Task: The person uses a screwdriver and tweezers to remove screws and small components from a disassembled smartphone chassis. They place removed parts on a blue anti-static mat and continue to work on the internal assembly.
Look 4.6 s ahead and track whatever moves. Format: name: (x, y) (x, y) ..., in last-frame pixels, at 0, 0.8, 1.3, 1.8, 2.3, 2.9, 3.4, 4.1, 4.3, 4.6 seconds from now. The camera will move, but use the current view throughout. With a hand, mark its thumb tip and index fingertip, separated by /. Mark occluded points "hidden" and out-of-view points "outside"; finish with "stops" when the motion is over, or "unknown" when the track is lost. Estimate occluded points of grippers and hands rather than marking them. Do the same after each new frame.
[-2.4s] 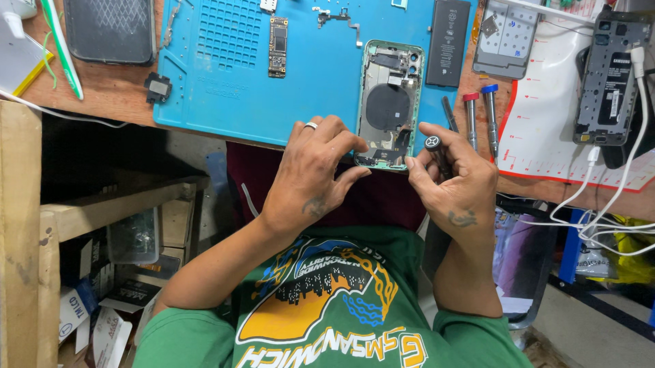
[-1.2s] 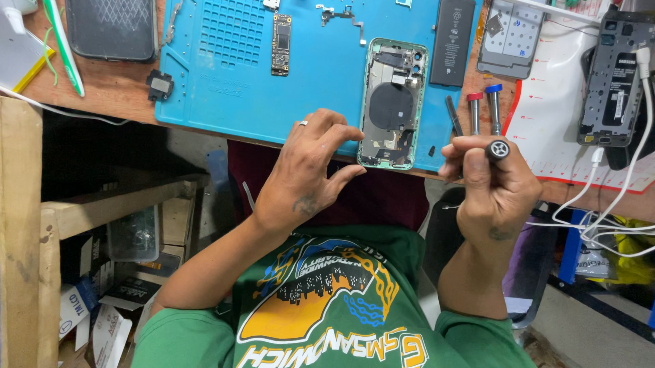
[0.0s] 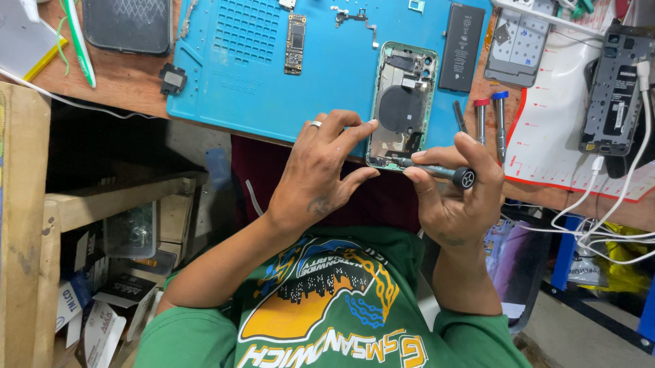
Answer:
black-capped screwdriver: (435, 170) (454, 169) (475, 173) (411, 169) (391, 164) (406, 161) (445, 161) (482, 138) (482, 137) (473, 138)
left hand: (373, 176)/(375, 122) (379, 171)/(371, 165) (365, 168)/(348, 167) (373, 173)/(359, 147) (372, 173)/(360, 147) (372, 172)/(360, 146) (373, 173)/(362, 138) (373, 175)/(368, 133) stops
right hand: (409, 172)/(464, 139) (448, 167)/(513, 137) (461, 174)/(539, 149) (402, 173)/(454, 136) (398, 169)/(442, 136) (402, 170)/(448, 135) (432, 166)/(499, 132) (468, 129)/(518, 91) (468, 126)/(518, 88) (453, 126)/(495, 87)

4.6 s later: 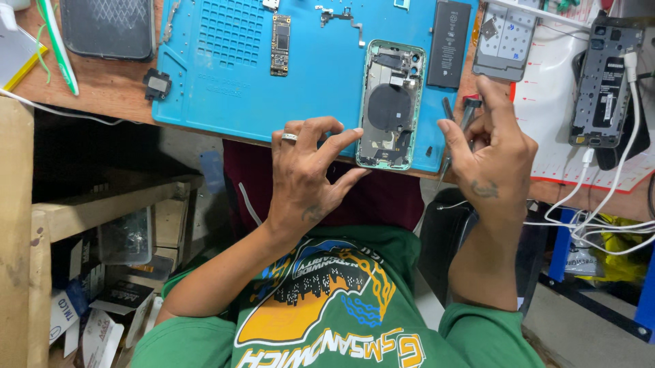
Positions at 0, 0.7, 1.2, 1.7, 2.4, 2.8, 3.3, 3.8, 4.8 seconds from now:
red-capped screwdriver: (473, 101) (473, 101) (473, 121) (526, 138) (459, 157) (464, 154) (476, 153) (448, 160) (396, 168)
left hand: (365, 172)/(358, 134) (366, 171)/(357, 135) (366, 175)/(353, 126) (367, 175)/(355, 125) (370, 173)/(355, 125) (371, 175)/(362, 129) (371, 174)/(362, 150) (369, 173)/(359, 138) (368, 171)/(359, 141)
right hand: (442, 123)/(483, 83) (483, 123)/(498, 103) (467, 127)/(478, 109) (510, 132)/(521, 134) (451, 160)/(483, 150) (452, 157)/(496, 141) (467, 153)/(521, 133) (440, 161)/(494, 138) (382, 168)/(412, 145)

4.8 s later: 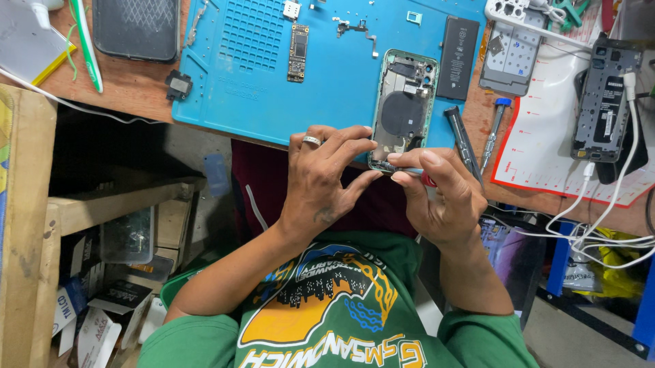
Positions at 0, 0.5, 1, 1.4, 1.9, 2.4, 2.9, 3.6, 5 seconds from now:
red-capped screwdriver: (411, 173) (404, 173) (406, 171) (407, 166) (412, 167) (406, 170) (407, 168) (422, 161) (441, 160)
left hand: (378, 176)/(372, 146) (379, 175)/(372, 145) (377, 175)/(372, 146) (378, 174)/(372, 144) (377, 175)/(371, 145) (378, 174)/(372, 144) (377, 174)/(372, 144) (378, 174)/(372, 144) (266, 112)/(261, 104)
right hand: (395, 173)/(428, 151) (384, 170)/(414, 153) (383, 183)/(406, 155) (395, 165)/(402, 148) (408, 166)/(419, 147) (384, 182)/(417, 155) (391, 173)/(423, 151) (409, 166)/(455, 136) (436, 162)/(498, 138)

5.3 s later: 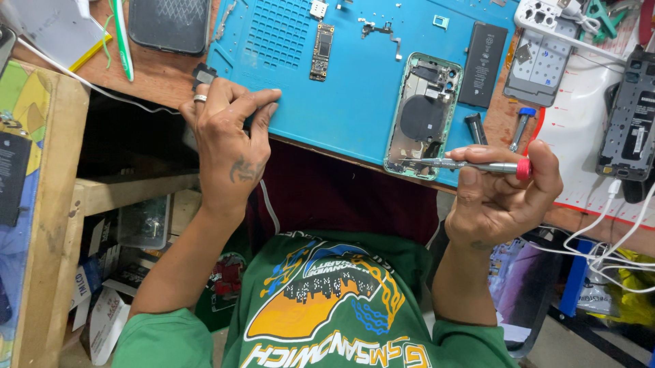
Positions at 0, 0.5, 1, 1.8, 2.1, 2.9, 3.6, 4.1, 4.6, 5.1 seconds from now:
red-capped screwdriver: (473, 166) (478, 166) (490, 167) (492, 169) (482, 170) (476, 163) (468, 166) (471, 167) (470, 168) (464, 163)
left hand: (277, 106)/(277, 96) (266, 109)/(273, 92) (275, 110)/(271, 104) (394, 175)/(394, 162) (395, 174)/(395, 161) (399, 179)/(391, 147) (396, 175)/(390, 133) (392, 174)/(385, 144) (392, 172)/(387, 148) (393, 172)/(384, 156)
right hand: (470, 167)/(537, 147) (478, 168)/(546, 150) (485, 169)/(556, 153) (488, 171)/(554, 157) (480, 172)/(543, 157) (475, 166)/(491, 131) (464, 170)/(486, 133) (467, 170)/(488, 136) (467, 171)/(487, 138) (463, 165)/(479, 129)

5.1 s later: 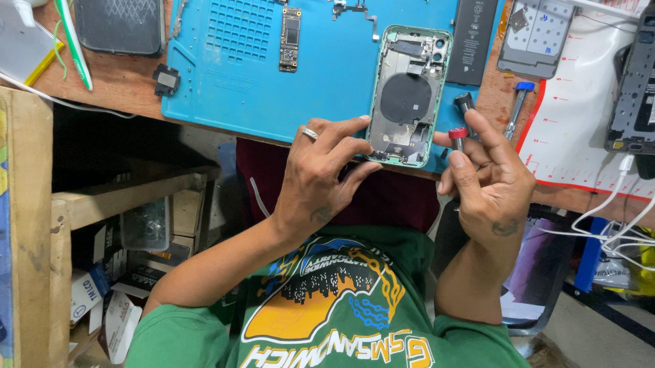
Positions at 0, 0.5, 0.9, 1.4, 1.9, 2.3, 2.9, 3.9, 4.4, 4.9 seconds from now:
red-capped screwdriver: (456, 151) (452, 154) (467, 155) (465, 162) (478, 169) (474, 167) (469, 165) (459, 160) (458, 159) (444, 163)
right hand: (455, 154)/(472, 112) (450, 158)/(462, 118) (468, 153)/(482, 127) (464, 159)/(478, 140) (488, 157)/(512, 143) (480, 156)/(505, 141) (475, 154)/(499, 139) (462, 150)/(481, 135) (460, 151)/(477, 134) (439, 156)/(448, 131)

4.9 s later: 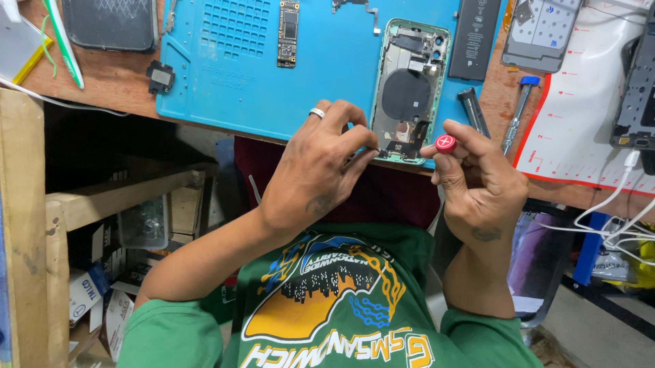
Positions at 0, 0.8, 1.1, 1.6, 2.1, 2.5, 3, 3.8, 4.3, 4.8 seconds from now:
red-capped screwdriver: (444, 158) (441, 164) (418, 160) (409, 159) (401, 157) (393, 158) (383, 162) (537, 186) (527, 177) (462, 177)
left hand: (373, 156)/(370, 147) (354, 144)/(365, 124) (355, 155)/(375, 116) (353, 154)/(372, 116) (349, 152)/(374, 112) (349, 150)/(371, 116) (350, 148)/(370, 117) (368, 155)/(365, 149) stops
right hand: (439, 151)/(449, 125) (407, 159)/(427, 115) (389, 155)/(407, 108) (390, 152)/(398, 105) (383, 157)/(388, 106) (377, 158)/(377, 108) (385, 169)/(370, 111) (535, 181)/(501, 152) (556, 187)/(509, 162) (440, 178)/(505, 144)

